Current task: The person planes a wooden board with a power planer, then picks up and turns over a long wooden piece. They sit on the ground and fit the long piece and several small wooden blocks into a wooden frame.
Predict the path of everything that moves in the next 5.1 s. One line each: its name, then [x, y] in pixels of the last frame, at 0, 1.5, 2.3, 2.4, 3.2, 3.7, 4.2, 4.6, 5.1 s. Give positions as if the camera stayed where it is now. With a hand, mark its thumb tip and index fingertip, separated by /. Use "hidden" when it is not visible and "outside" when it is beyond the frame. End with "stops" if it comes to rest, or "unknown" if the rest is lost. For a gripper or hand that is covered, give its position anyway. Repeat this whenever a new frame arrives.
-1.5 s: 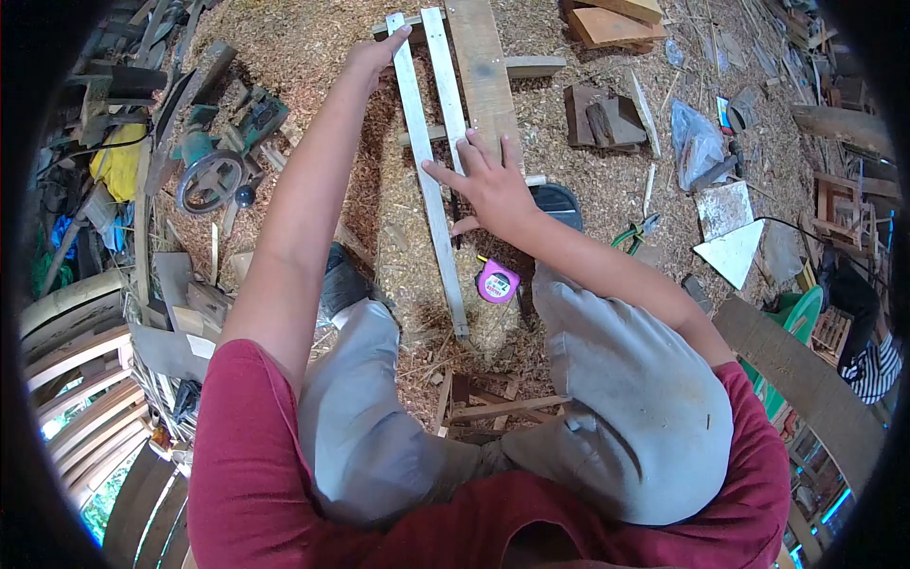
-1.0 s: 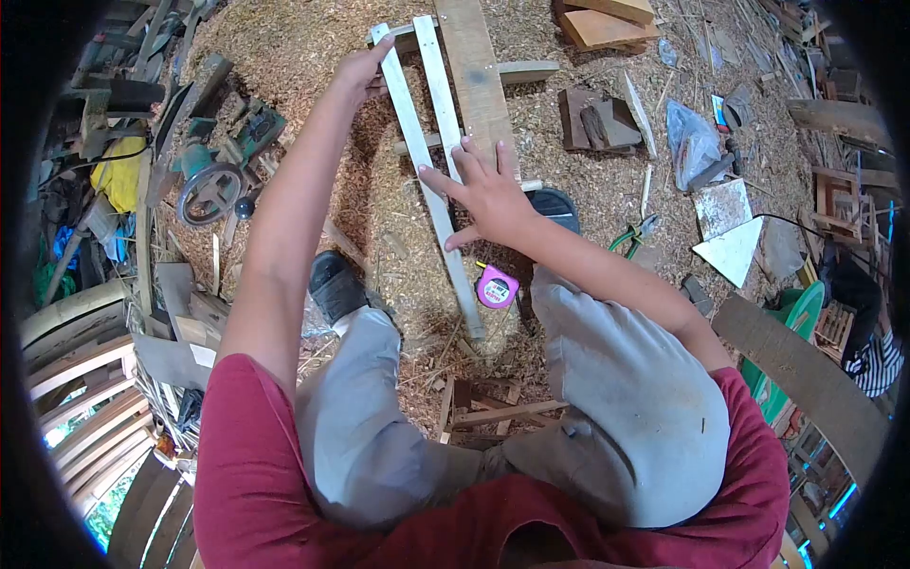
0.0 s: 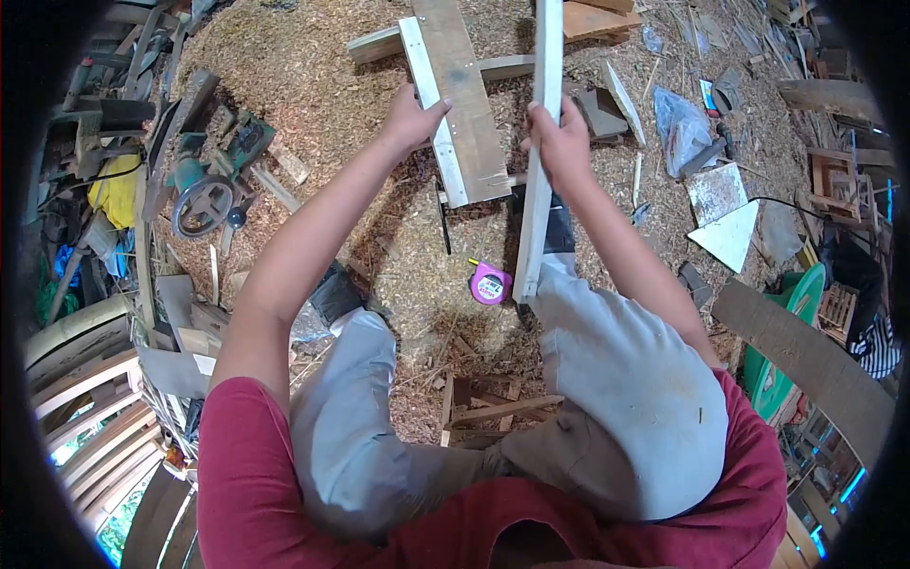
long pale wooden strip: [545, 121] [463, 71] [501, 143] [503, 146] [559, 151] [556, 162] [418, 125] [356, 136] [350, 141]
wooden board frame with upright blocks: [459, 85] [409, 74] [441, 117] [441, 118] [444, 118] [431, 126] [403, 123] [403, 123] [420, 124]
short pale wooden strip: [432, 108] [352, 178] stops
left hand: [450, 102]/[436, 93] [272, 121]/[339, 109] [361, 108]/[350, 106] [361, 108]/[351, 107] [372, 99]/[363, 100] [379, 112]/[367, 111] [386, 164]/[385, 153] [385, 196]/[388, 179] [378, 201]/[376, 185]
right hand: [532, 104]/[535, 102] [467, 119]/[445, 109] [489, 141]/[467, 142] [489, 144]/[476, 141] [546, 146]/[546, 150] [546, 154]/[544, 161] [406, 120]/[410, 98] [448, 130]/[448, 120] [489, 214]/[479, 195]

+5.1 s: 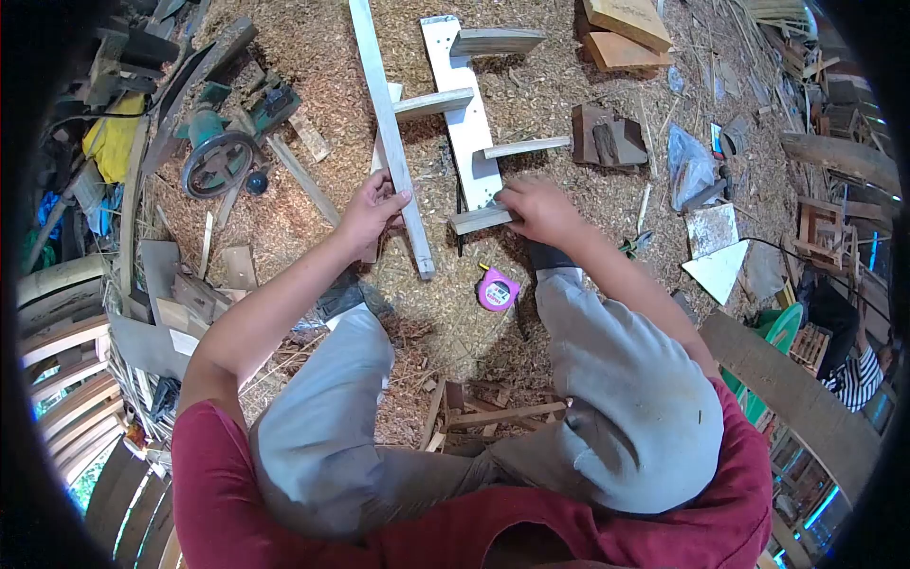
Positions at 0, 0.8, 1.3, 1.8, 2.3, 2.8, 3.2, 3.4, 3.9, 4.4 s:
long pale wooden strip: [387, 125] [378, 139] [421, 129] [422, 128] [442, 118] [450, 130] stops
wooden board frame with upright blocks: [466, 122] [475, 120] [478, 120] [479, 123] [486, 118] [490, 130] [487, 131] [486, 132] [485, 137] [485, 140]
left hand: [407, 193]/[404, 176] [400, 209]/[397, 195] [436, 179]/[439, 172] [440, 178]/[436, 166] [451, 163]/[441, 153] [458, 167]/[454, 155] [452, 172]/[446, 156] stops
right hand: [513, 223]/[508, 202] [517, 222]/[510, 206] [523, 223]/[517, 204] [520, 226]/[514, 213] [526, 215]/[518, 204] [528, 230]/[517, 222] [524, 234]/[510, 224] [519, 234]/[506, 226] [520, 237]/[507, 230] [522, 240]/[506, 233]

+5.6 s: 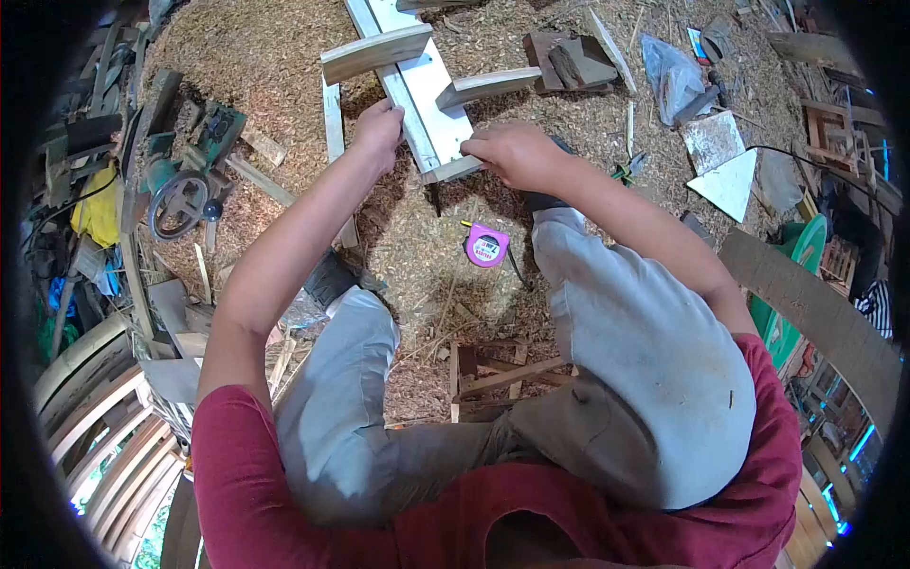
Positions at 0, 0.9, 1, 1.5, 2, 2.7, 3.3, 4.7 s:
left hand: [404, 108]/[408, 98] [398, 114]/[402, 106] [399, 114]/[403, 106] [416, 136]/[395, 112] [415, 129]/[402, 104] [412, 129]/[397, 106] [412, 128]/[401, 105] [414, 132]/[394, 107]
right hand: [486, 162]/[474, 152] [480, 169]/[461, 160] [481, 168]/[462, 159] [480, 171]/[461, 162] [481, 168]/[458, 158] [483, 170]/[461, 160] [480, 168]/[458, 161] [441, 174]/[431, 158]

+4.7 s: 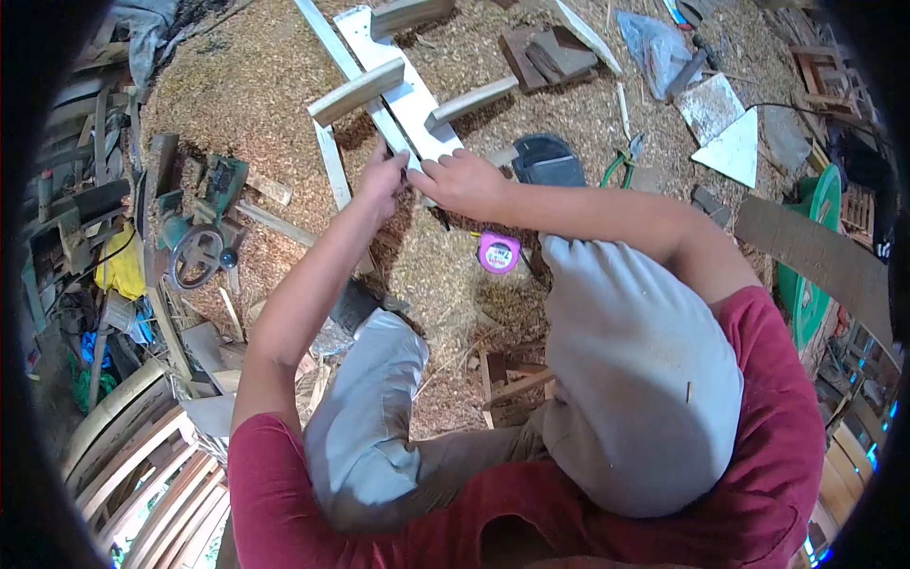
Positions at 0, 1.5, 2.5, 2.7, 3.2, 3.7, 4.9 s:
long pale wooden strip: [370, 102] [365, 97] [370, 96] [372, 96] [372, 99] [372, 98] [362, 85]
left hand: [408, 154]/[385, 132] [405, 150]/[394, 128] [415, 148]/[404, 147] [415, 149]/[405, 147] [411, 151]/[408, 147] [411, 153]/[414, 152] [335, 128]/[333, 137]

